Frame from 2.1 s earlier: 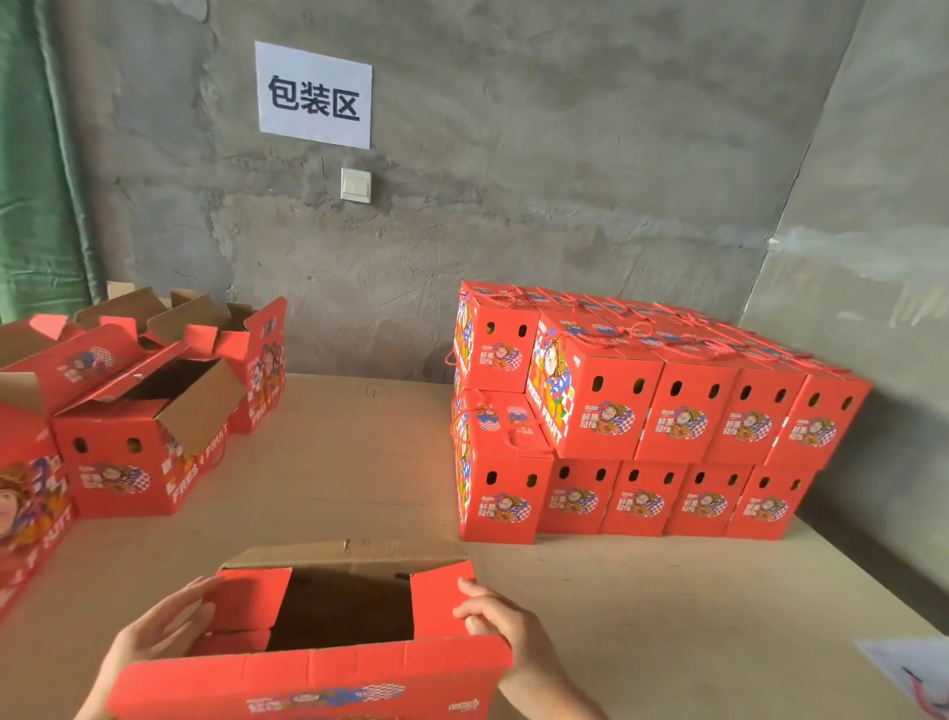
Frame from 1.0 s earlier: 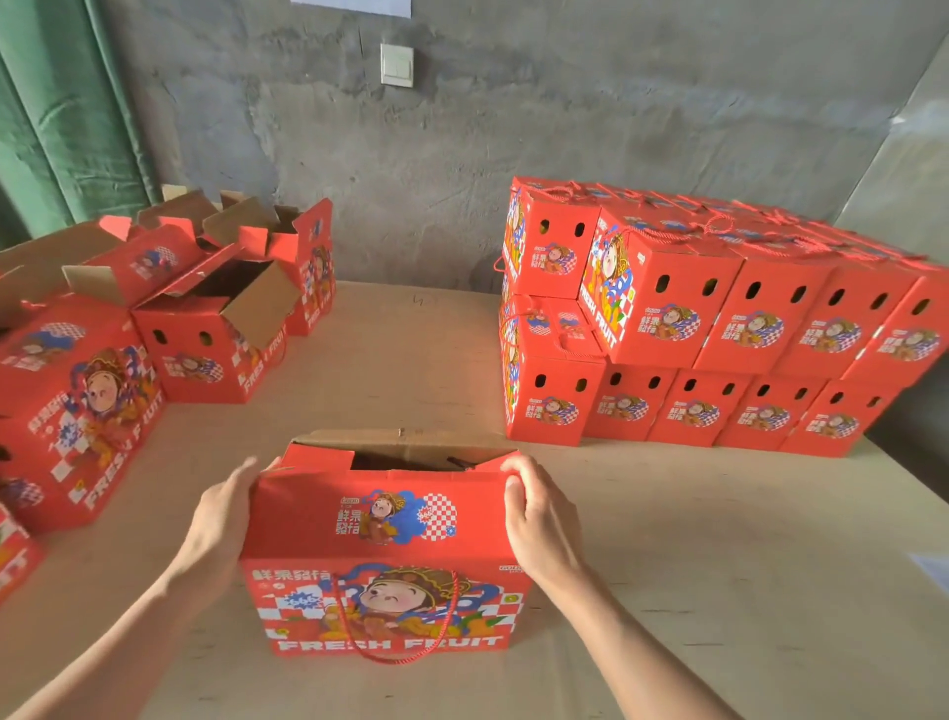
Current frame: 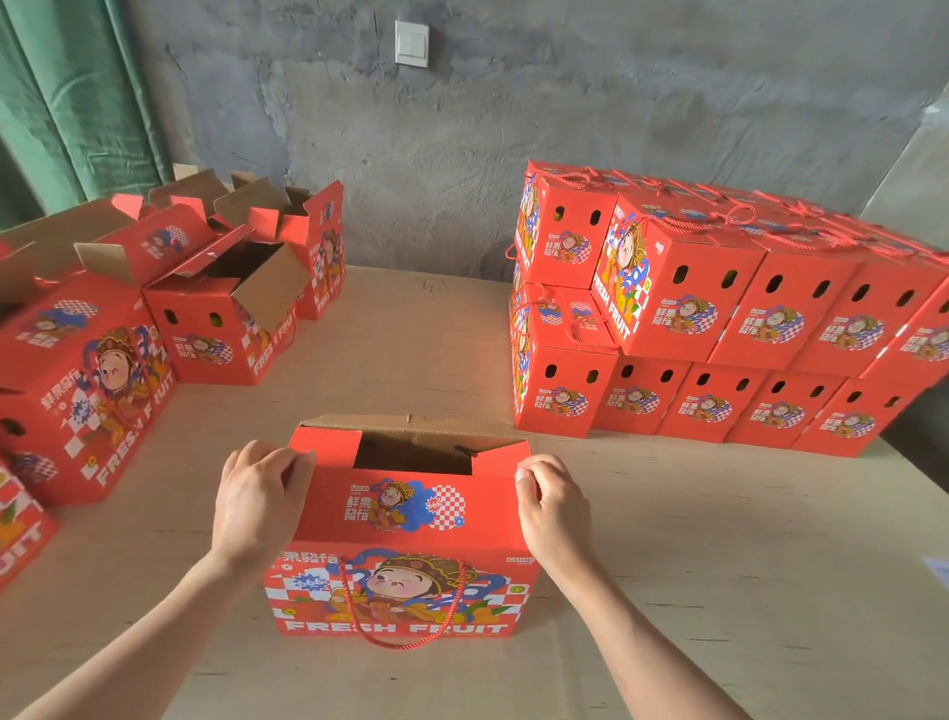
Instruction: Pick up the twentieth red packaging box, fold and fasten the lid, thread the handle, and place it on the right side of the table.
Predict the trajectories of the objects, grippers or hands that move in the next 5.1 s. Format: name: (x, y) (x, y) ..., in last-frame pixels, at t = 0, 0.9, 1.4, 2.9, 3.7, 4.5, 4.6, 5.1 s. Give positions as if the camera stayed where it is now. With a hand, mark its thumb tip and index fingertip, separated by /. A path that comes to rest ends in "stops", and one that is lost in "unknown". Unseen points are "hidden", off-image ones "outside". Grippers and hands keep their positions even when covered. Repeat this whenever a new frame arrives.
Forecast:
red fruit gift box: (403, 537) (402, 537) (407, 532) (405, 533) (401, 535) (411, 532) (403, 529) (421, 524)
left hand: (301, 455)/(298, 474) (316, 465)/(301, 409) (313, 462)/(268, 385) (395, 473)/(372, 423) (383, 473)/(399, 423) (382, 461)/(381, 415) (395, 492)/(388, 438) (363, 428)/(365, 398)
right hand: (527, 468)/(520, 476) (508, 482)/(530, 440) (507, 493)/(521, 433) (507, 469)/(495, 438) (475, 470)/(457, 434) (485, 465)/(460, 439) (489, 463)/(471, 445) (477, 522)/(486, 490)

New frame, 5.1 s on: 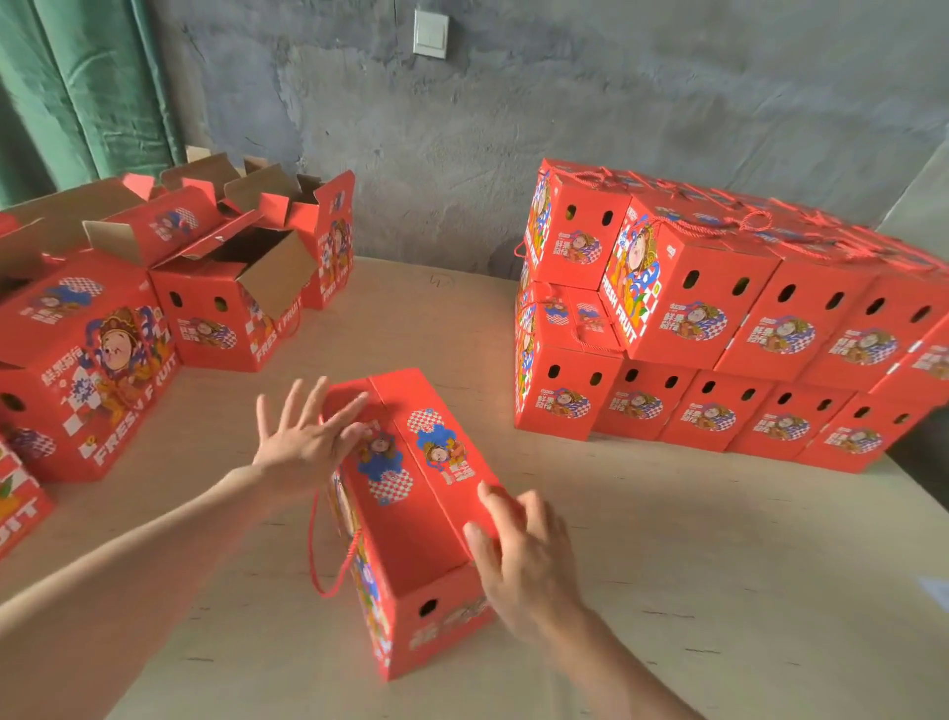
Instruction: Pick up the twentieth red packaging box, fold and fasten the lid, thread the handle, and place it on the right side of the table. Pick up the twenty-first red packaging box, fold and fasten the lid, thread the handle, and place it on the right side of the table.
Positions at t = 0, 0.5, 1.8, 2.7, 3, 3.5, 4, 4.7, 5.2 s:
red fruit gift box: (415, 520) (435, 535) (393, 511) (403, 399) (540, 275) (616, 257) (612, 252) (588, 274) (588, 274)
red fruit gift box: (19, 497) (19, 497) (19, 497) (19, 497) (19, 497) (19, 497) (19, 497) (19, 497) outside
left hand: (361, 420)/(364, 390) (355, 505)/(347, 582) (381, 449)/(380, 407) (444, 477)/(457, 382) (557, 372)/(561, 291) (565, 292)/(563, 258) (546, 309)/(561, 298) outside outside
right hand: (471, 521)/(482, 489) (500, 487)/(468, 518) (407, 283)/(393, 285) (472, 235)/(461, 238) (571, 114)/(564, 121) (598, 262)/(591, 207) (593, 271)/(576, 231) (94, 473)/(94, 445) outside

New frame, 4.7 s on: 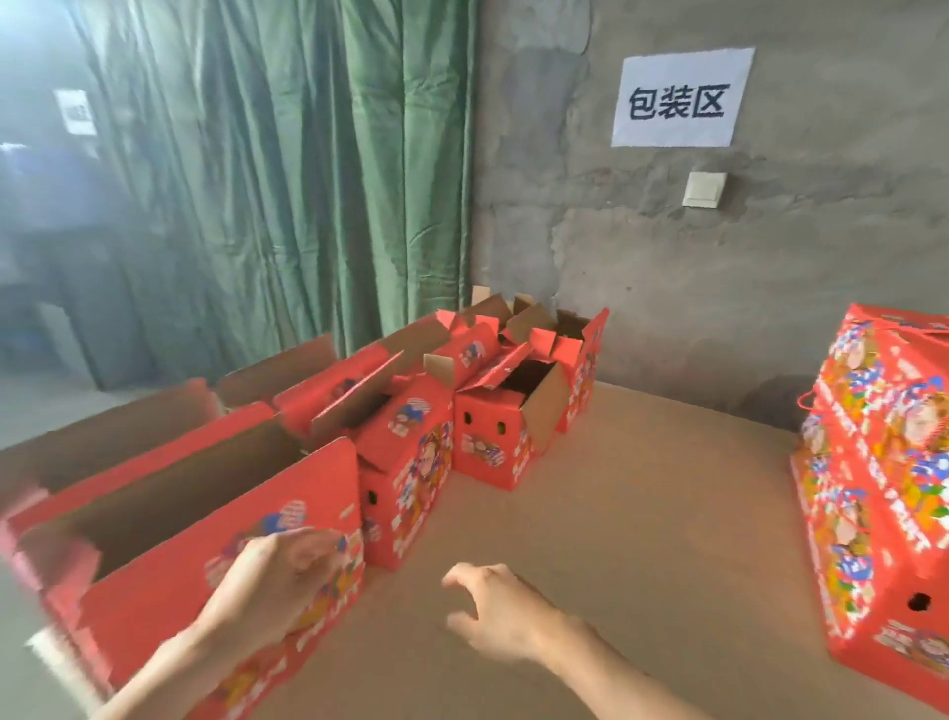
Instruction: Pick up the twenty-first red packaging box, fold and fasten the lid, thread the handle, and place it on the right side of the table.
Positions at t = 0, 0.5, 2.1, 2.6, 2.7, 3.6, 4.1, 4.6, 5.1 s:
red fruit gift box: (208, 579) (151, 605) hidden hidden outside outside outside outside outside
left hand: (330, 562)/(349, 550) (163, 503)/(194, 512) unknown
right hand: (447, 610)/(440, 573) (208, 494)/(234, 534) outside unknown

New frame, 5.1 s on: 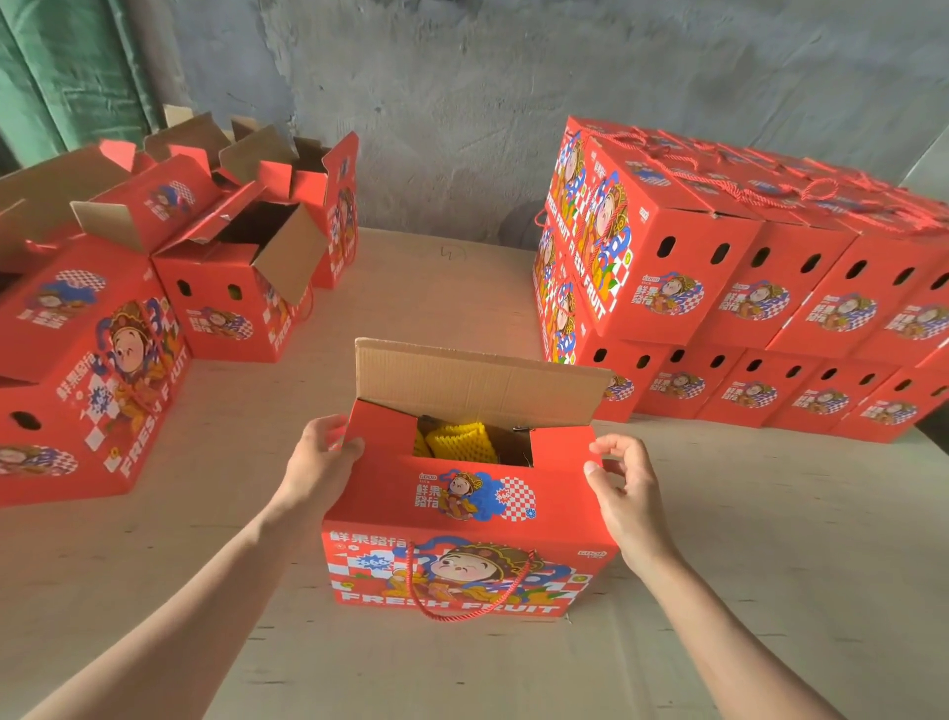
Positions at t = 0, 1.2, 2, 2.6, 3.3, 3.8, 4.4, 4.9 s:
red fruit gift box: (466, 517) (475, 518) (476, 512) (474, 509) (479, 501) (490, 517) (494, 565) (492, 588)
left hand: (356, 435)/(353, 417) (437, 456)/(381, 413) (450, 445)/(448, 391) (484, 442)/(454, 394) (470, 496)/(450, 425) (429, 420)/(409, 369) (403, 505)/(395, 610) (397, 536)/(402, 539)
right hand: (588, 462)/(592, 447) (584, 452)/(562, 428) (569, 448)/(549, 418) (513, 461)/(502, 411) (547, 457)/(525, 423) (523, 524)/(541, 461) (548, 513)/(524, 557) (475, 422)/(449, 440)

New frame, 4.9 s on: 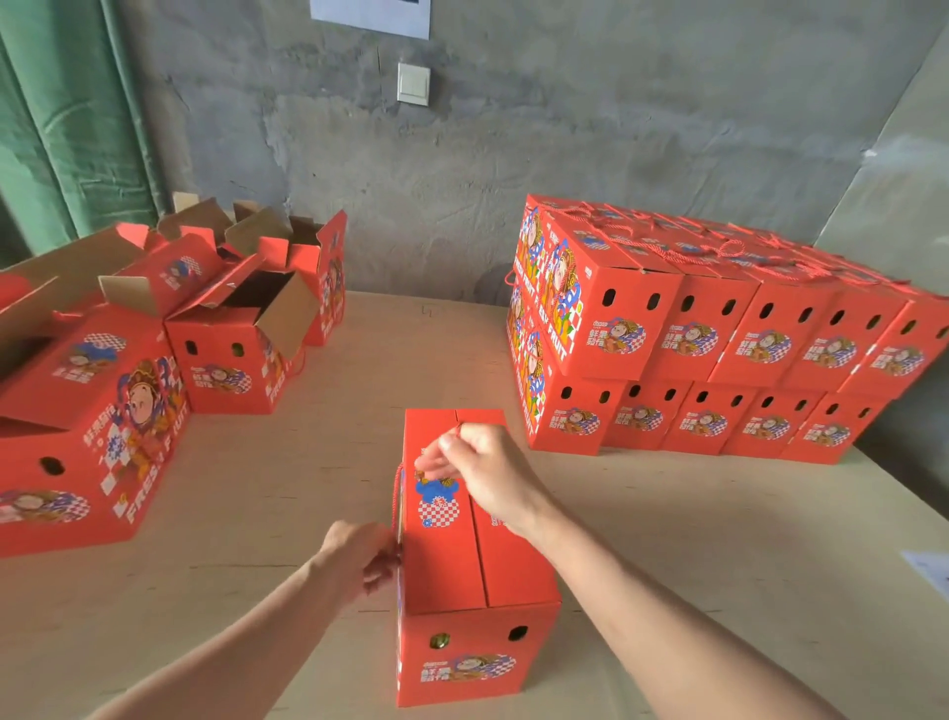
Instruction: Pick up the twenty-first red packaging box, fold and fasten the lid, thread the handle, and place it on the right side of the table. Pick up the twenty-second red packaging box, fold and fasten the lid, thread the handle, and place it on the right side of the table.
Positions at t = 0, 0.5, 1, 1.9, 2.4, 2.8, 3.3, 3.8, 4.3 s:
red fruit gift box: (472, 561) (471, 560) (484, 526) (475, 445) (474, 432) (493, 370) (495, 327) stops
left hand: (390, 553)/(395, 553) (400, 397)/(416, 386) (436, 484)/(429, 436) (446, 446)/(456, 420) (456, 456)/(459, 431) (456, 358)/(471, 336) (458, 343)/(474, 317) (247, 359)/(258, 326) (130, 372)/(106, 343)
right hand: (454, 438)/(434, 456) (463, 404)/(455, 408) (461, 318)/(469, 326) (496, 349)/(499, 357) (480, 525)/(468, 455) (481, 380)/(474, 347) (482, 354)/(482, 315) (332, 354)/(321, 329) (247, 341)/(230, 329)

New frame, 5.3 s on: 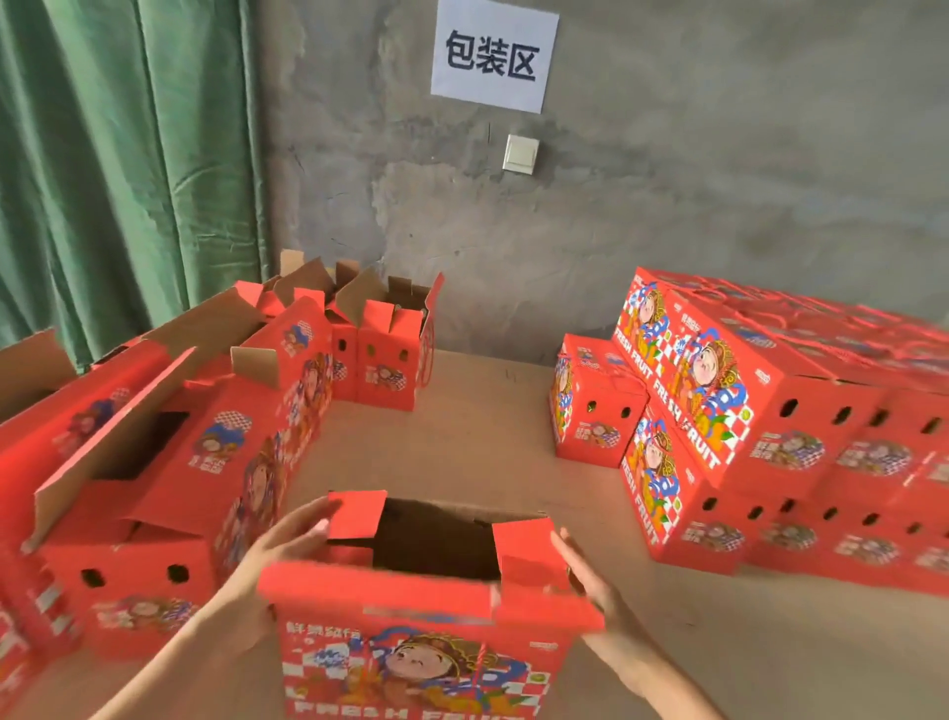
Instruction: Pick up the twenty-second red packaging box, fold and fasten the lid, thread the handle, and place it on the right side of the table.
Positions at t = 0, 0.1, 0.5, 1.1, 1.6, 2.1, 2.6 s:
red fruit gift box: (423, 616) (418, 621) (433, 649) (459, 698) (459, 689) stops

